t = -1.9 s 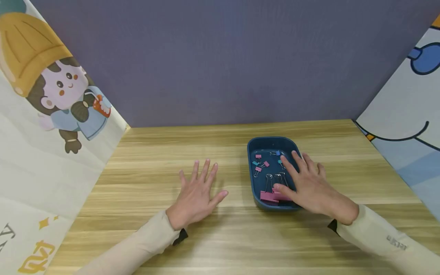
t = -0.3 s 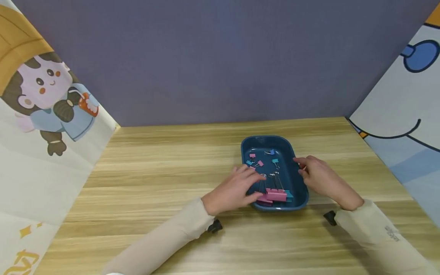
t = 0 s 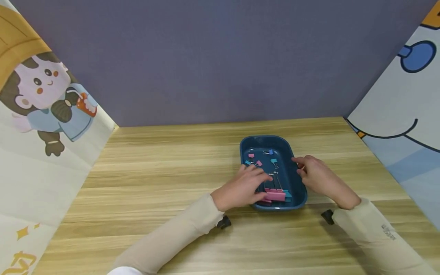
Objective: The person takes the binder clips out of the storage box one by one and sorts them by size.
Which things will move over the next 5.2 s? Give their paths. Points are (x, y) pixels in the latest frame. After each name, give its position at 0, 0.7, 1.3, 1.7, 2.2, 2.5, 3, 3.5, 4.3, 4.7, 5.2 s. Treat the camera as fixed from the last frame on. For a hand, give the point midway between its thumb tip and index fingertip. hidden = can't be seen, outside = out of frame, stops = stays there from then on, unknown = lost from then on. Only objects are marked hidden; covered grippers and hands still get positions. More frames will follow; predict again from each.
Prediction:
large pink binder clip: (276, 196) (277, 195) (275, 194) (277, 191) (262, 175) (245, 165) (228, 161) stops
left hand: (273, 189) (276, 198) (275, 199) (277, 195) (261, 178) (244, 169) (228, 164) (228, 163) (228, 162) (230, 155) (244, 152)

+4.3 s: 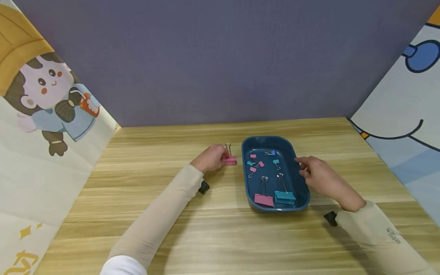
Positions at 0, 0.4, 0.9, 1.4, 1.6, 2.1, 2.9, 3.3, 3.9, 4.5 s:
large teal binder clip: (285, 197) (285, 197) (285, 197) (285, 197) (285, 197) (285, 197) (287, 196) (285, 190) (269, 175) (222, 162)
left hand: (230, 163) (232, 156) (246, 153) (265, 170) (271, 177) (282, 193) (285, 200) (284, 192) (266, 177) (220, 164)

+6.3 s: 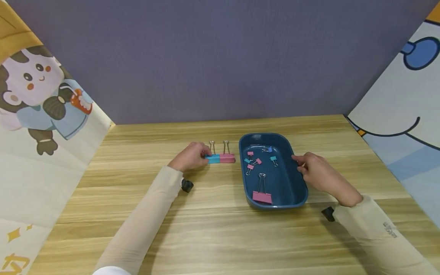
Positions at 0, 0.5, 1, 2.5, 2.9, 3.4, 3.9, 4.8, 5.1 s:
large pink binder clip: (262, 197) (262, 197) (262, 197) (262, 197) (271, 197) (271, 195) (272, 193) (273, 171) (265, 168)
left hand: (211, 159) (223, 154) (240, 160) (276, 193) (273, 195) (270, 195) (270, 197) (270, 176) (263, 171)

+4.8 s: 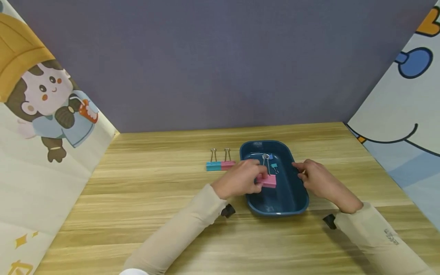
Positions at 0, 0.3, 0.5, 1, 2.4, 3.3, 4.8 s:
large pink binder clip: (267, 180) (260, 177) (253, 173) (230, 164) (196, 170) stops
left hand: (266, 185) (259, 180) (252, 177) (229, 168) (197, 172) (203, 163) (260, 181)

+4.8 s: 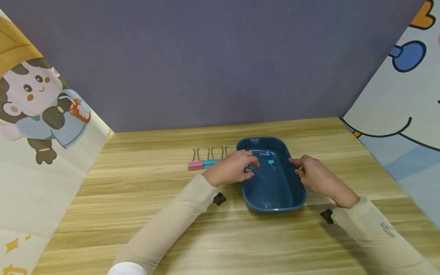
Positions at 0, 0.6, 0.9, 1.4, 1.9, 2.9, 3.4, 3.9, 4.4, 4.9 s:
small pink binder clip: (248, 170) hidden hidden hidden hidden (259, 158) (247, 158) (231, 165) hidden hidden
left hand: (258, 173) (258, 174) (255, 174) (259, 167) (258, 169) (264, 159) (251, 158) (233, 167) (230, 184) (232, 184)

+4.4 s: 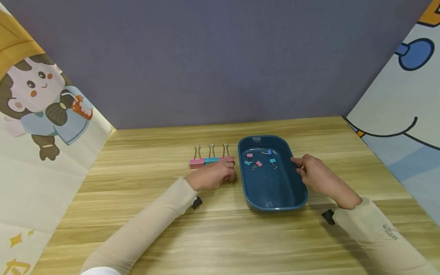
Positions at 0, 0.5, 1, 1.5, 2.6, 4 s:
left hand: (231, 182) (233, 183) (232, 182) (235, 183) (256, 158) (261, 168)

